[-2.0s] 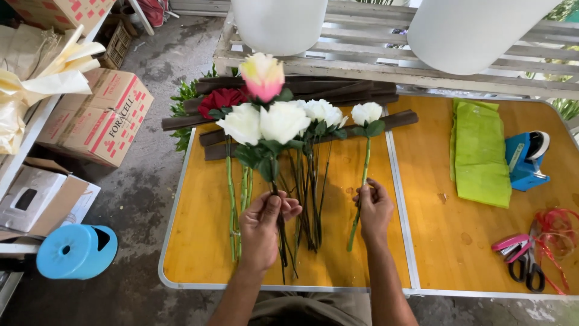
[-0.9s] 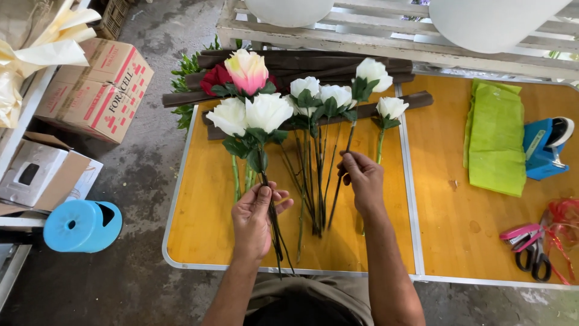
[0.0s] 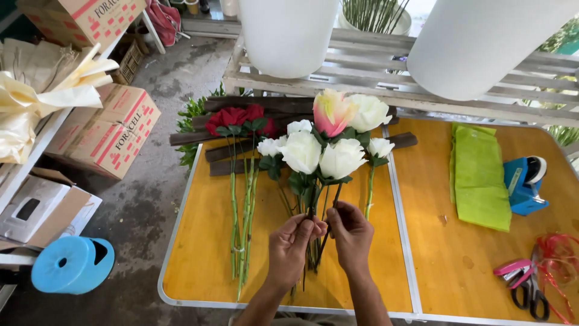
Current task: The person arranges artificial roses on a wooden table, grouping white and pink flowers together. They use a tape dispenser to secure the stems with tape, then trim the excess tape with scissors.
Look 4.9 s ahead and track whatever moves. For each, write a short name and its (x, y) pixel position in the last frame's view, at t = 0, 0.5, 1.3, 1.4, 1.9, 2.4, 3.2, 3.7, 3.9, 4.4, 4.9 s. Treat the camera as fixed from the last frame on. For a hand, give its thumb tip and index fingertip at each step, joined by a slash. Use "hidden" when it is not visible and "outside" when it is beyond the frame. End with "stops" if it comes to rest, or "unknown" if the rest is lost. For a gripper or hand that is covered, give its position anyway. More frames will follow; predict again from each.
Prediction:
bunch of white and pink roses: (321, 177) (342, 177) (316, 179) (316, 178) (314, 170) (325, 176) (344, 186) (337, 168) (339, 171) (344, 168) (349, 173)
white rose with dark stem: (351, 156) (335, 155) hidden hidden hidden hidden hidden hidden hidden hidden hidden
left hand: (310, 222)/(322, 221) (326, 225)/(334, 224) (312, 228)/(324, 229) (313, 227)/(325, 227) (314, 221)/(325, 215) (319, 221)/(330, 226) (326, 225)/(335, 230) (325, 214)/(338, 207) (328, 218)/(335, 201) (336, 222)/(332, 200) (338, 224)/(343, 225)
right hand: (329, 212)/(332, 206) (319, 222)/(325, 214) (316, 234)/(321, 226) (317, 235)/(321, 226) (324, 236)/(324, 225) (326, 233)/(324, 219) (327, 235)/(327, 222) (320, 233)/(322, 216) (319, 235)/(323, 219) (326, 236)/(314, 238) (331, 241)/(324, 249)

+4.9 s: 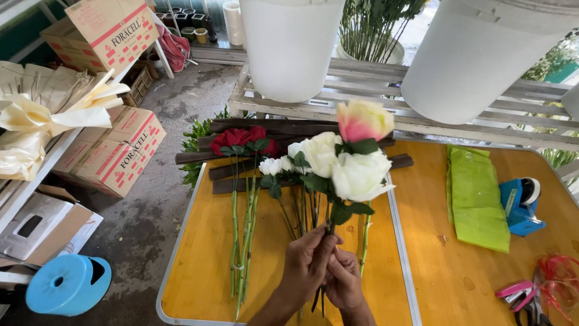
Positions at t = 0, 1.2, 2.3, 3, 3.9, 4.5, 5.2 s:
bunch of white and pink roses: (346, 190) (351, 180) (298, 205) (361, 226) (406, 254) (361, 193) (353, 197)
blue tape dispenser: (520, 206) (520, 206) (547, 189) (463, 242) (454, 263) (462, 252) (462, 252)
left hand: (334, 238)/(340, 239) (338, 226)/(341, 249) (290, 257)/(298, 260) (337, 270)/(347, 276) (350, 276)/(357, 266) (348, 243)/(360, 245) (333, 251)/(348, 254)
right hand: (329, 257)/(322, 265) (352, 255)/(342, 247) (529, 208)/(564, 215) (434, 259)/(463, 264) (455, 259)/(448, 261) (363, 290)/(349, 268) (432, 211)/(418, 199)

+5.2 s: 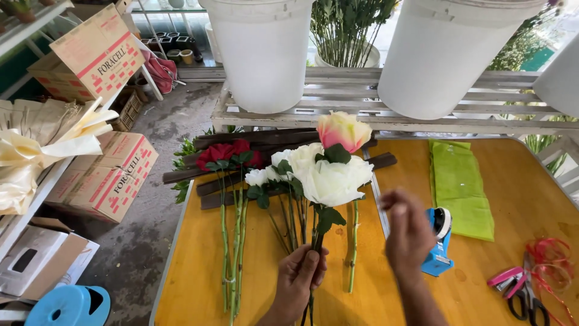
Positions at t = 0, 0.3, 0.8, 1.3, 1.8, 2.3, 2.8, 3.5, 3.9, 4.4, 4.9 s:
bunch of white and pink roses: (329, 199) (341, 216) (337, 209) (337, 207) (323, 192) (314, 165) (353, 185) (437, 235) (445, 236) (385, 256) outside
left hand: (314, 254)/(330, 255) (319, 261)/(333, 263) (314, 261)/(329, 254) (315, 260)/(327, 251) (310, 246)/(325, 245) (313, 221)/(326, 213) (331, 235)/(341, 232) (394, 268)/(400, 271) (404, 262)/(406, 271) (342, 271)/(342, 264) (368, 310)/(368, 309)
right hand: (400, 205)/(388, 195) (408, 118)/(365, 112) (356, 135)/(330, 135) (385, 129)/(346, 119) (404, 159)/(391, 136) (318, 278)/(318, 254) (351, 235)/(342, 220) (407, 253)/(393, 255) (422, 252)/(409, 265) (445, 262)/(444, 258) (442, 248)/(446, 259)

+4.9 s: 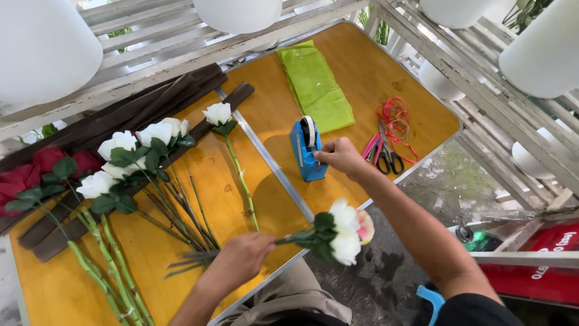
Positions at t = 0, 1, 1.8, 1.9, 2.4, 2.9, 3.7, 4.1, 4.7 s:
bunch of white and pink roses: (312, 237) (344, 168) (353, 170) (353, 171) (353, 171) (351, 174) (346, 179) stops
left hand: (271, 248)/(272, 246) (311, 176)/(310, 184) (320, 177)/(319, 184) (319, 177)/(320, 184) (315, 177)/(317, 185) (317, 179)/(318, 187) (311, 181)/(314, 186) (307, 182)/(323, 167) (310, 186)/(324, 165)
right hand: (314, 155)/(320, 162) (327, 175)/(324, 175) (329, 184)/(325, 186) (328, 184)/(324, 186) (319, 175)/(323, 176) (326, 181)/(325, 185) (328, 172)/(323, 173) (323, 170)/(324, 178) (323, 174)/(327, 186)

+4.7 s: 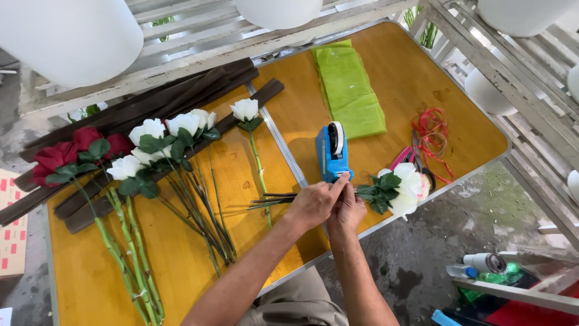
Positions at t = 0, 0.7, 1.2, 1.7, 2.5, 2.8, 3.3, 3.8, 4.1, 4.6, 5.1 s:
bunch of white and pink roses: (371, 193) (340, 183) (221, 153) (182, 164) (190, 158) (178, 139) (118, 148) (122, 149) (119, 150) (132, 157) (55, 158)
left hand: (330, 194)/(348, 174) (284, 211)/(295, 193) (205, 220)/(213, 203) (186, 225)/(191, 209) (197, 233)/(185, 215) (196, 240)/(203, 221) (176, 218)/(181, 206) (181, 224)/(183, 210) (165, 228)/(175, 207) (164, 223)/(169, 202) (114, 221)/(116, 201)
right hand: (345, 182)/(348, 195) (335, 200)/(308, 198) (231, 211)/(218, 201) (188, 220)/(184, 225) (191, 214)/(190, 218) (184, 186)/(183, 199) (211, 209)/(195, 210) (187, 250)/(190, 266) (190, 254)/(191, 267) (196, 257)/(189, 258) (198, 252)/(191, 244)

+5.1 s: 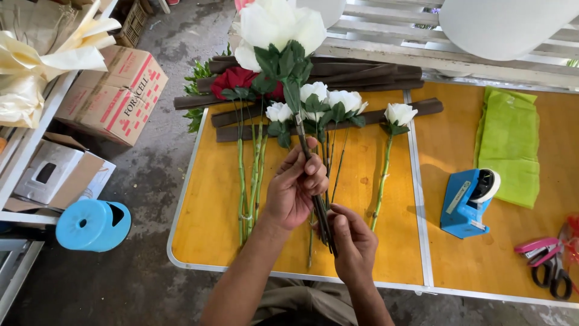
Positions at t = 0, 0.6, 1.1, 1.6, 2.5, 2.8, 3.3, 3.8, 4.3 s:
bunch of white and pink roses: (289, 86) (281, 89) (284, 94) (283, 98) (330, 182) (363, 183) stops
left hand: (303, 158)/(315, 143) (300, 160)/(309, 145) (306, 167)/(314, 152) (312, 164)/(320, 154) (419, 229)/(450, 231) (460, 238)/(452, 237) (463, 231)/(452, 235) (456, 224)/(451, 230) (461, 224)/(455, 230)
right hand: (340, 219)/(331, 208) (334, 216)/(329, 205) (324, 217)/(321, 202) (337, 213)/(331, 212) (442, 237)/(444, 246) (472, 246)/(474, 242) (508, 235)/(501, 232) (478, 216)/(476, 217) (497, 230)/(485, 233)

